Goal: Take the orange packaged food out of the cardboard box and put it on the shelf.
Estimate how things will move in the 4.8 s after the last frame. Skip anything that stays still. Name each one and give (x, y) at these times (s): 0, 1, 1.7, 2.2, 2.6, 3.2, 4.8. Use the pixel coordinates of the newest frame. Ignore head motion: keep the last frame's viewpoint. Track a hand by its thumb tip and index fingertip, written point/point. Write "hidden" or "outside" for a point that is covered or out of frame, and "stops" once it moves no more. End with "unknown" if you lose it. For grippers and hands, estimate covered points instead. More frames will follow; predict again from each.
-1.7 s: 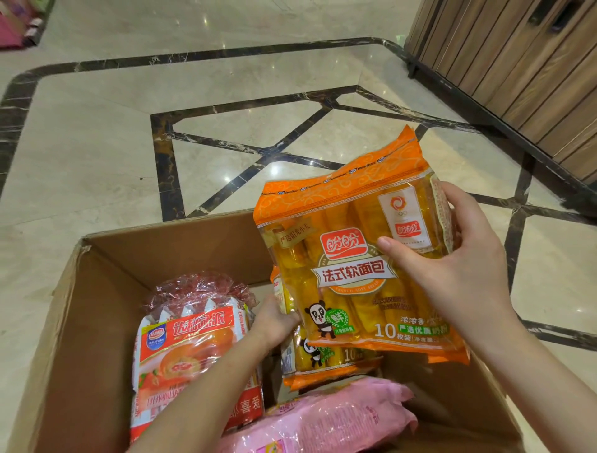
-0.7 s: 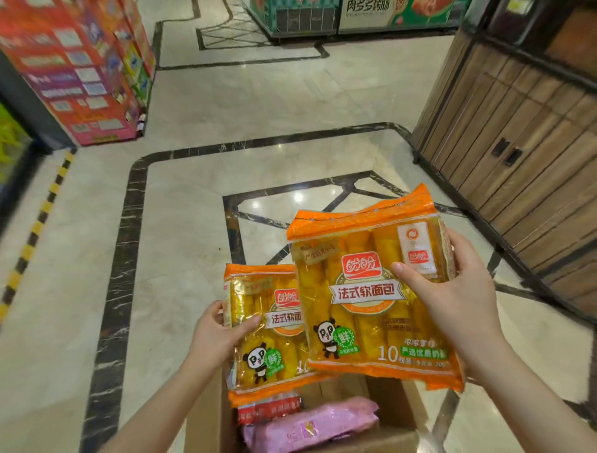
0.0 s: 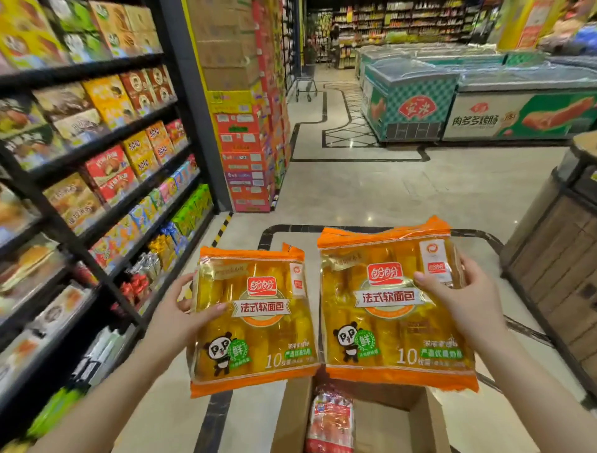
orange bag of soft bread: (394, 306) outside hidden hidden hidden hidden hidden

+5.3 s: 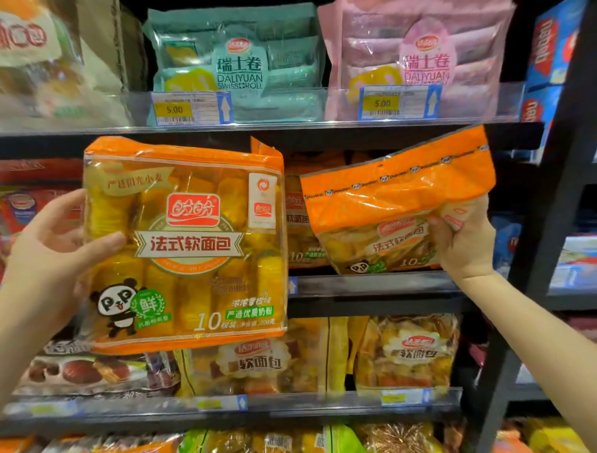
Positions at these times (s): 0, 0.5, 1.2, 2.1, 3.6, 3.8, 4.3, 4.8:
orange bag of soft bread: hidden (191, 257) (196, 266) (250, 238) (280, 227) stops

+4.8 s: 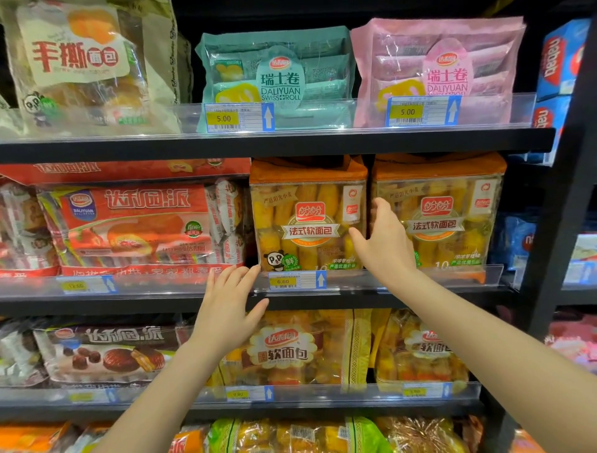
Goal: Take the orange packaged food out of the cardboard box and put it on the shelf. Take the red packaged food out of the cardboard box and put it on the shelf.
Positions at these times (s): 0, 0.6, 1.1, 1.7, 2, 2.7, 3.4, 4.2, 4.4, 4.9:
orange bag of soft bread: (310, 224) (300, 206) (300, 206) hidden hidden hidden hidden hidden hidden hidden
left hand: (269, 294)/(260, 260) (321, 247)/(305, 256) (449, 115)/(423, 140) unknown
right hand: (352, 225)/(376, 195) (356, 251)/(352, 227) (518, 166)/(506, 142) unknown

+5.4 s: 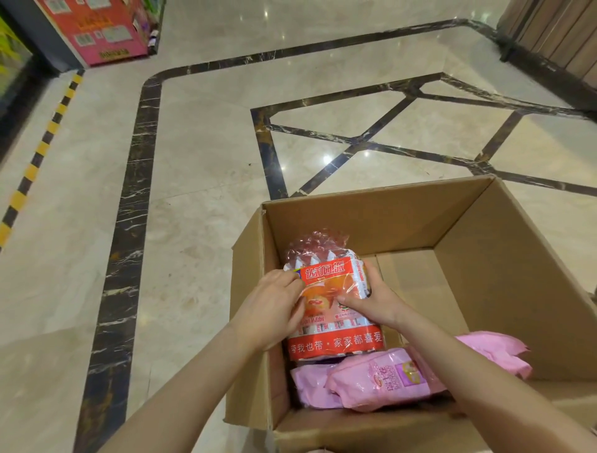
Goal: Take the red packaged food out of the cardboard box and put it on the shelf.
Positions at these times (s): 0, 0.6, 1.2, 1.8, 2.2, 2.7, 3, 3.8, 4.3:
red and white bag of pies: (328, 301) (398, 261) (422, 266) (413, 266) (413, 266) (460, 254) (594, 140) hidden hidden
red bag of pies with yellow-edged wrappers: hidden (320, 310) (317, 307) (316, 303) (328, 298) (346, 278) (314, 208) hidden hidden
left hand: (306, 298)/(298, 299) (316, 300)/(310, 276) (323, 298)/(290, 275) (327, 298)/(283, 276) (345, 289)/(321, 258) (352, 261)/(321, 215) (309, 197)/(251, 131) unknown
right hand: (335, 299)/(351, 263) (421, 267)/(439, 222) (445, 273)/(468, 222) (437, 274)/(461, 227) (438, 274)/(460, 231) (491, 260)/(519, 204) outside unknown

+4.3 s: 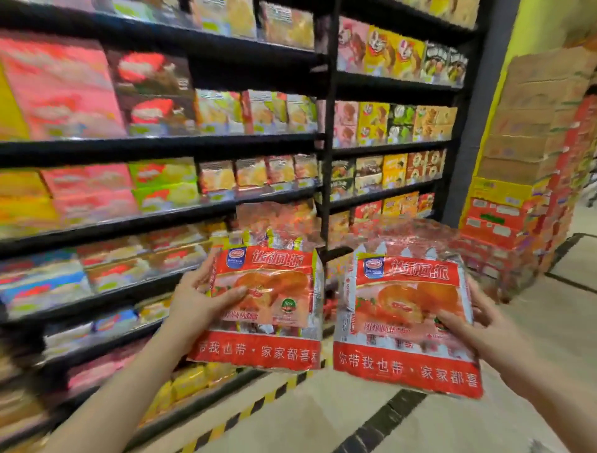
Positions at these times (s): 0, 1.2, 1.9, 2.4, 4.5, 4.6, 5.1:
red and white bag of pies: (407, 313) outside outside hidden outside outside outside
right hand: (442, 315)/(460, 263) outside outside unknown

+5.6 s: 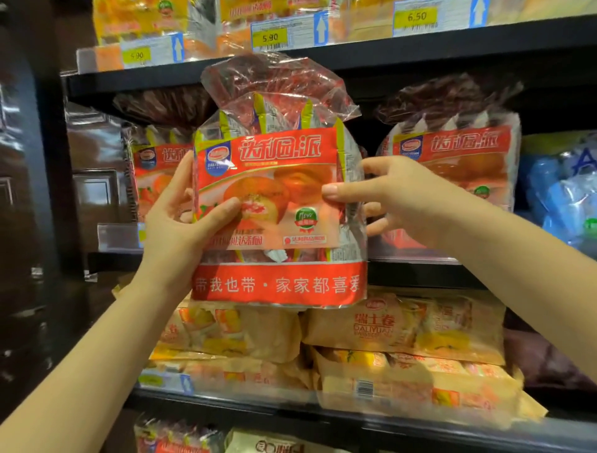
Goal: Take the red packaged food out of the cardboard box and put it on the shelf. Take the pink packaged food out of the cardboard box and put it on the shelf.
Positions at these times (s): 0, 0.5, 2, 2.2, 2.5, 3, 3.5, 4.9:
red bag of pies with yellow-edged wrappers: (278, 198) (304, 115) (305, 178) (304, 179) (301, 179) (298, 181) hidden hidden
left hand: (242, 202)/(198, 145) (223, 198)/(229, 184) (246, 236)/(243, 220) (247, 236)/(243, 220) (247, 236)/(244, 222) (269, 229)/(256, 208) outside unknown
right hand: (320, 195)/(326, 179) (352, 128)/(373, 83) (332, 178)/(353, 160) (333, 176)/(343, 169) (339, 192)/(348, 199) (383, 223)/(372, 199) outside unknown

